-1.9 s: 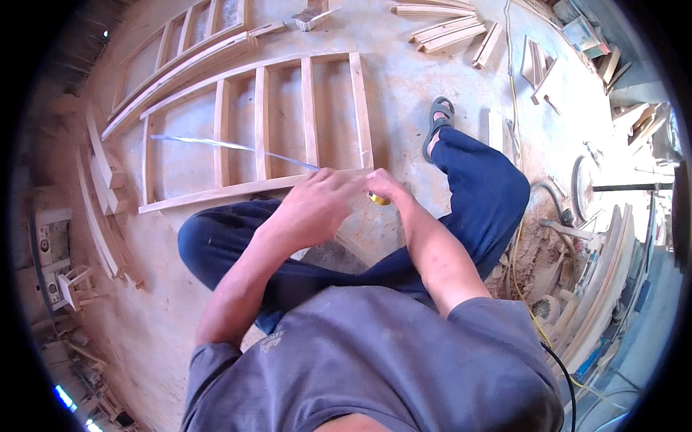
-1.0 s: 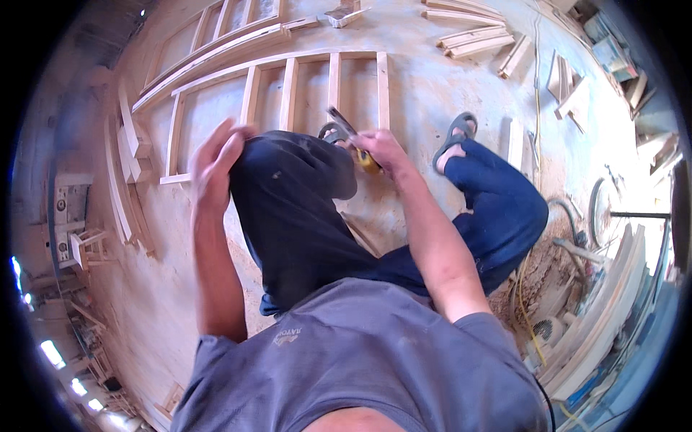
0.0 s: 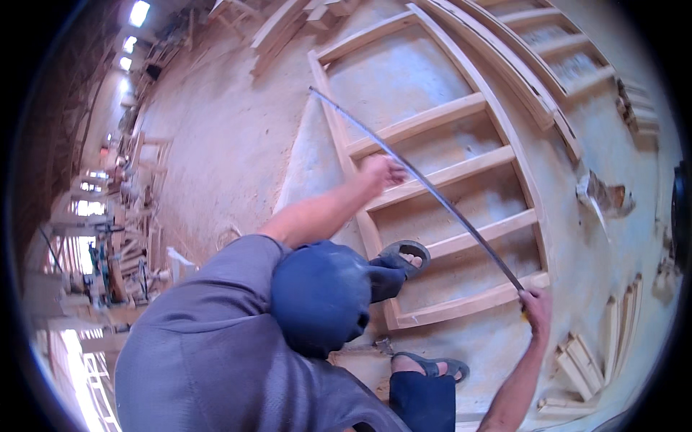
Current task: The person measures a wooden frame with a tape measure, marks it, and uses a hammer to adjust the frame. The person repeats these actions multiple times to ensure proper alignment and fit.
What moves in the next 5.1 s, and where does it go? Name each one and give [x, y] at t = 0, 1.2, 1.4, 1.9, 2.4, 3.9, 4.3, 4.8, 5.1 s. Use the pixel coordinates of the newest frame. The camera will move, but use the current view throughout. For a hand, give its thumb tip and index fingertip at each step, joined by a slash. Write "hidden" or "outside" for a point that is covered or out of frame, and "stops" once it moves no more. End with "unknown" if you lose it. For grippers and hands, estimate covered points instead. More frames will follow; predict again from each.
yellow tape measure: [527, 310] [423, 224] [426, 228] [477, 269] [552, 303] [453, 324] [480, 356] stops
left hand: [387, 156]/[394, 160] [378, 153]/[381, 151] [376, 156]/[380, 154] [388, 184]/[390, 188] [364, 176]/[366, 176] [385, 186]/[387, 187] [442, 187]/[454, 173] [517, 219]/[537, 200] [514, 214]/[534, 202]
right hand: [520, 296]/[518, 302] [417, 204]/[417, 211] [420, 207]/[420, 214] [478, 248]/[479, 256] [553, 292]/[553, 295] [452, 308]/[449, 309] [441, 357]/[456, 369] [352, 344]/[355, 352] [363, 344]/[364, 350]

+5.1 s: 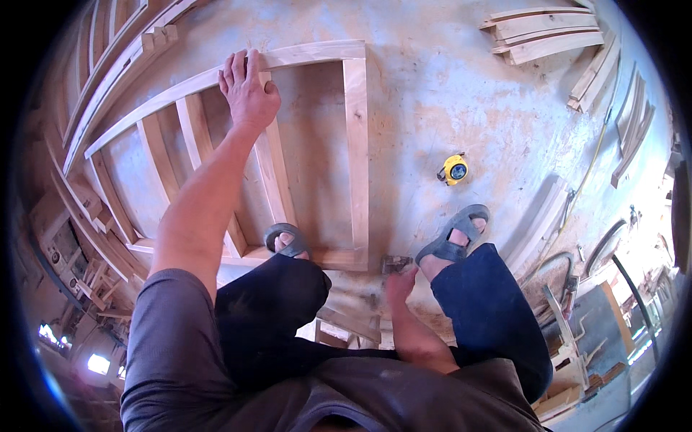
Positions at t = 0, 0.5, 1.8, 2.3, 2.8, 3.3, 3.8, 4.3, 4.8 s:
yellow tape measure: [454, 170] [454, 170] [454, 170] [454, 167] [326, 142] [301, 169] [277, 165] [313, 163] [329, 171]
hammer with wooden handle: [397, 283] [396, 251] [380, 115] [426, 112] stops
left hand: [268, 81]/[255, 51] [271, 88]/[263, 53] [277, 81]/[266, 48] [268, 80]/[256, 46] [326, 146]/[333, 127] [311, 180]/[316, 145] [276, 156]/[273, 137] [236, 194]/[223, 164] [176, 243]/[175, 237]
right hand: [392, 271]/[403, 268] [400, 232]/[411, 230] [385, 118]/[391, 120] [444, 175]/[467, 156] [326, 154]/[342, 133] [314, 153]/[314, 145] [282, 174]/[282, 145] [371, 134]/[362, 127] [439, 110]/[448, 112]

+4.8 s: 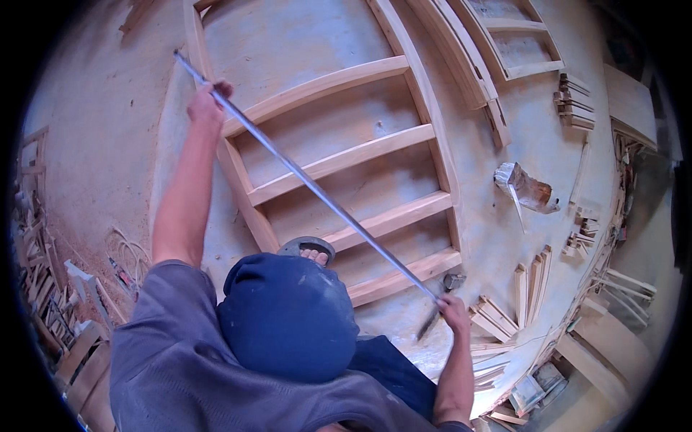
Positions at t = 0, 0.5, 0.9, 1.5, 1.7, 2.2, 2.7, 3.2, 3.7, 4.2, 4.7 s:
yellow tape measure: [443, 306] [389, 235] [374, 230] [377, 240] [387, 240] [458, 285] [479, 272] [479, 270] [479, 271] [475, 267] [462, 290]
left hand: [208, 83]/[217, 81] [234, 134]/[218, 133] [227, 130]/[226, 134] [225, 132]/[217, 138] [235, 120]/[225, 127] [210, 125]/[210, 131] [210, 142]/[209, 147] [203, 159]/[201, 161] [209, 210]/[204, 206] [220, 304]/[215, 289] [319, 299]/[321, 282]
right hand: [439, 303]/[438, 307] [392, 211]/[390, 224] [374, 207]/[372, 217] [378, 217]/[375, 227] [387, 215]/[385, 223] [454, 274]/[452, 273] [473, 256]/[472, 255] [471, 253]/[471, 252] [471, 253]/[470, 253] [470, 254]/[470, 251] [455, 266]/[455, 268]

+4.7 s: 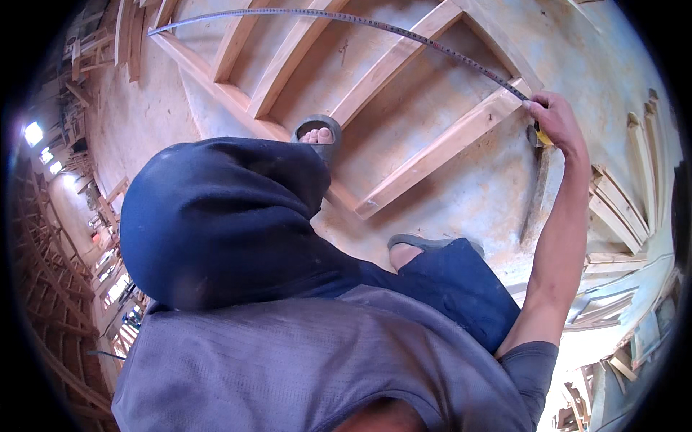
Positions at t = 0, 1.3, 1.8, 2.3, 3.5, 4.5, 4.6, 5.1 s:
yellow tape measure: [544, 134] [378, 222] [384, 234] [377, 247] [373, 242] [368, 248] stops
left hand: [333, 190]/[337, 171] [235, 170]/[245, 147] [79, 258]/[67, 242] [81, 249]/[68, 231] [92, 267]/[74, 252] stops
right hand: [528, 106]/[531, 111] [373, 197]/[373, 198] [379, 212]/[378, 206] [373, 226]/[373, 220] [368, 220]/[369, 222] [364, 226]/[363, 226] [362, 227]/[361, 226] [361, 224]/[359, 222]

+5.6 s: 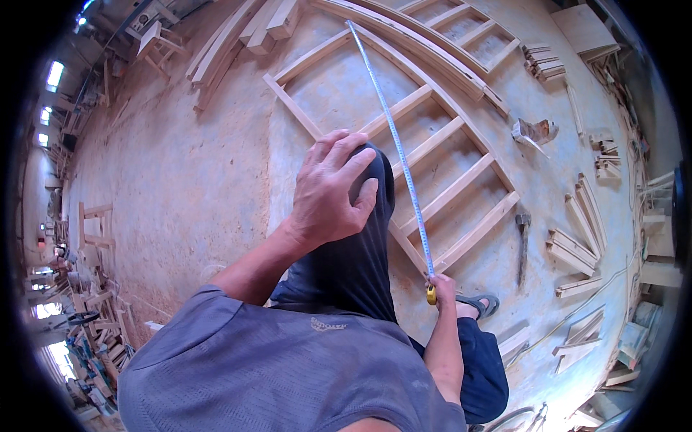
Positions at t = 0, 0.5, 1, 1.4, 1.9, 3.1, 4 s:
yellow tape measure: [431, 293] [425, 293] [417, 307] [415, 304] [415, 309] [433, 288] [493, 273]
left hand: [370, 182]/[370, 153] [371, 177]/[375, 150] [363, 160]/[374, 135] [385, 160]/[397, 137] [397, 161]/[406, 138] [389, 173]/[404, 147] [423, 182]/[427, 150]
right hand: [431, 277]/[427, 277] [426, 277]/[422, 281] [418, 291]/[417, 295] [415, 290]/[415, 293] [416, 296]/[415, 299] [423, 272]/[418, 271] [492, 266]/[495, 266]

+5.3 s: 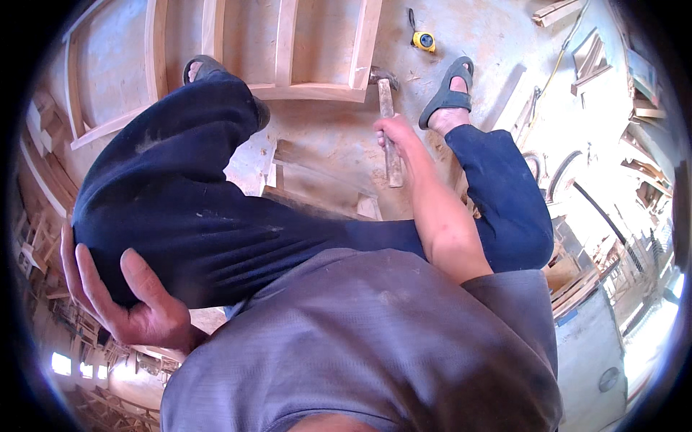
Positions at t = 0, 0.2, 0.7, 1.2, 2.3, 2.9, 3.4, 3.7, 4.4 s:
yellow tape measure: [424, 41] [424, 41] [424, 41] [424, 41] [421, 39] [356, 17] [142, 325] [178, 345] [274, 258]
hammer with wooden handle: [388, 124] [397, 125] [372, 135] [380, 144] [385, 131] stops
left hand: [124, 256]/[81, 236] [125, 248]/[85, 231] [124, 259]/[86, 245] [124, 256]/[87, 242] [121, 257]/[82, 232] [122, 223]/[80, 211] [160, 179]/[134, 159] [191, 201]/[164, 157] [250, 177]/[260, 101]
right hand: [375, 126]/[378, 127] [380, 124]/[384, 125] [366, 122]/[364, 124] [367, 131]/[369, 132] [416, 56]/[426, 40] [379, 14]/[371, 5] [241, 207]/[200, 41] [238, 248]/[187, 135] [323, 172]/[309, 115]

